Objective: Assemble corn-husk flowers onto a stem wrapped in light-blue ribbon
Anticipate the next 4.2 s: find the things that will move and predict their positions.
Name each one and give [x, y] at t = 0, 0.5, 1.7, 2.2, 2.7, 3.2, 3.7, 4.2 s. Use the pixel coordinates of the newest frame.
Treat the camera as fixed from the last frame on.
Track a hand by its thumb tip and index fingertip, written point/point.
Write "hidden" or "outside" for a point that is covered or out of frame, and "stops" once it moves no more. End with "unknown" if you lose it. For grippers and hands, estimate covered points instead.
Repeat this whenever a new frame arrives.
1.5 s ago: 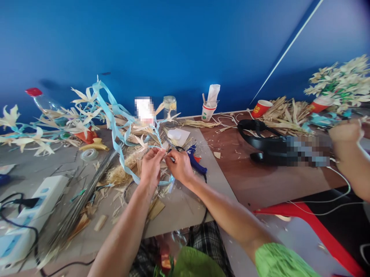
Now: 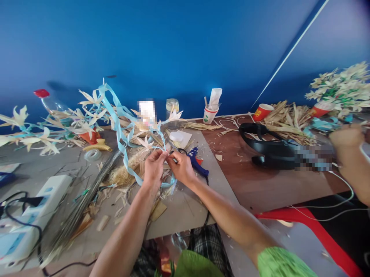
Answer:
corn-husk flower stem: [162, 138] [168, 136] [171, 134] [185, 143] [170, 135] [162, 132] [159, 128] [158, 127]
long light-blue ribbon: [121, 143] [120, 143] [120, 144] [120, 144] [119, 144] [117, 144] [113, 141] [111, 141]
blue hot glue gun: [197, 163] [197, 163] [197, 163] [197, 163] [197, 163] [197, 163] [197, 163] [189, 161]
left hand: [168, 152]/[166, 155] [170, 153]/[169, 152] [177, 157]/[171, 155] [172, 155]/[172, 156] [168, 152]/[168, 155] [162, 151]/[161, 156] [159, 153]/[154, 157] [157, 153]/[154, 158]
right hand: [168, 158]/[168, 164] [171, 156]/[170, 161] [172, 153]/[175, 158] [171, 152]/[174, 161] [168, 154]/[170, 159] [173, 150]/[171, 151] [183, 152]/[183, 147] [191, 170]/[193, 162]

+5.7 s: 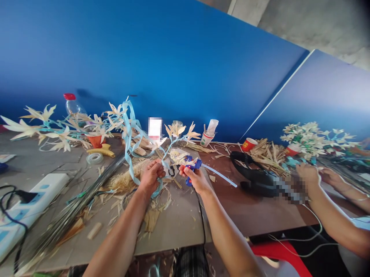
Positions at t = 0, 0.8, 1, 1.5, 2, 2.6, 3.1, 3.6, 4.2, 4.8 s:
corn-husk flower stem: [170, 146] [170, 146] [169, 144] [170, 144] [171, 146] [168, 144] [172, 145] [188, 155] [191, 158] [191, 158]
left hand: [164, 163]/[162, 164] [164, 164]/[161, 165] [164, 163]/[161, 164] [164, 163]/[162, 163] [165, 164]/[162, 164] [163, 163]/[160, 164] [165, 163]/[163, 165] [175, 168]/[173, 170] [176, 169]/[175, 172] [176, 169]/[175, 172]
right hand: [185, 168]/[181, 169] [184, 168]/[183, 173] [184, 168]/[184, 174] [185, 167]/[184, 173] [185, 167]/[184, 173] [187, 167]/[190, 166] [191, 162]/[190, 160] [179, 164]/[183, 160] [182, 162]/[185, 160] [186, 159]/[186, 164]

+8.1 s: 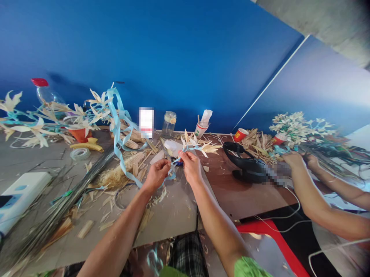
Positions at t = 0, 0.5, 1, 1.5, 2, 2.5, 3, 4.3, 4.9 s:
corn-husk flower stem: [185, 150] [185, 150] [185, 150] [185, 150] [184, 150] [182, 149] [182, 151] [174, 144] [169, 141]
left hand: [172, 164]/[170, 166] [171, 165]/[171, 167] [172, 164]/[171, 167] [172, 165]/[171, 167] [172, 165]/[172, 167] [168, 163]/[168, 165] [166, 164]/[170, 166] [166, 159]/[163, 163] [164, 158]/[160, 164]
right hand: [180, 152]/[180, 157] [180, 152]/[179, 157] [180, 152]/[181, 158] [180, 152]/[179, 157] [180, 153]/[180, 158] [182, 152]/[178, 154] [181, 153]/[182, 152] [186, 152]/[184, 148] [176, 156]/[172, 156]

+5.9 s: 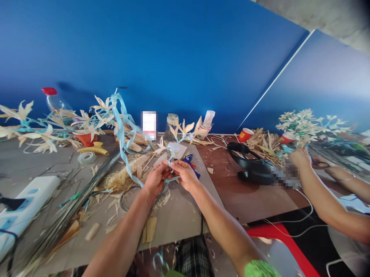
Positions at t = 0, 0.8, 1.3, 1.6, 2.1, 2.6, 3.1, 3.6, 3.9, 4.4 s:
corn-husk flower stem: [176, 146] [179, 149] [179, 150] [178, 150] [183, 151] [183, 152] [182, 152] [181, 151] [180, 150] [183, 150]
left hand: [171, 162]/[168, 167] [172, 165]/[171, 168] [172, 165]/[171, 168] [171, 163]/[169, 168] [177, 165]/[175, 169] [176, 164]/[173, 171] [175, 170]/[171, 173] [178, 170]/[174, 175] [178, 166]/[177, 172] [181, 168]/[174, 173]
right hand: [170, 165]/[173, 168] [173, 165]/[170, 162] [172, 164]/[171, 164] [178, 159]/[175, 157] [176, 160]/[178, 163] [176, 161]/[176, 163] [175, 162]/[179, 166] [175, 160]/[179, 166] [178, 163]/[173, 163] [175, 163]/[178, 167]

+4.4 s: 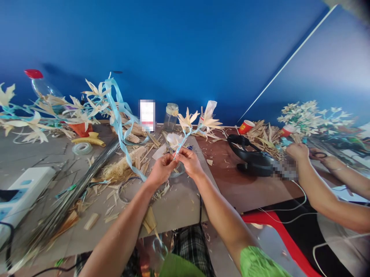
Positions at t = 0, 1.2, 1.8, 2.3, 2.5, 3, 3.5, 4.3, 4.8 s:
corn-husk flower stem: [183, 141] [182, 142] [183, 141] [181, 138] [164, 138] [181, 139] [182, 139] [188, 142] [180, 140]
left hand: [181, 159]/[174, 165] [176, 158]/[172, 167] [179, 158]/[177, 167] [174, 160]/[174, 168] [168, 153]/[169, 160] [177, 158]/[175, 167] [180, 159]/[177, 168] [183, 160]/[179, 169] [177, 158]/[176, 168]
right hand: [175, 154]/[177, 158] [174, 152]/[175, 154] [179, 150]/[178, 152] [180, 147]/[176, 155] [177, 150]/[169, 156] [178, 152]/[173, 153] [178, 149]/[179, 155] [180, 147]/[183, 154] [182, 149]/[175, 154]

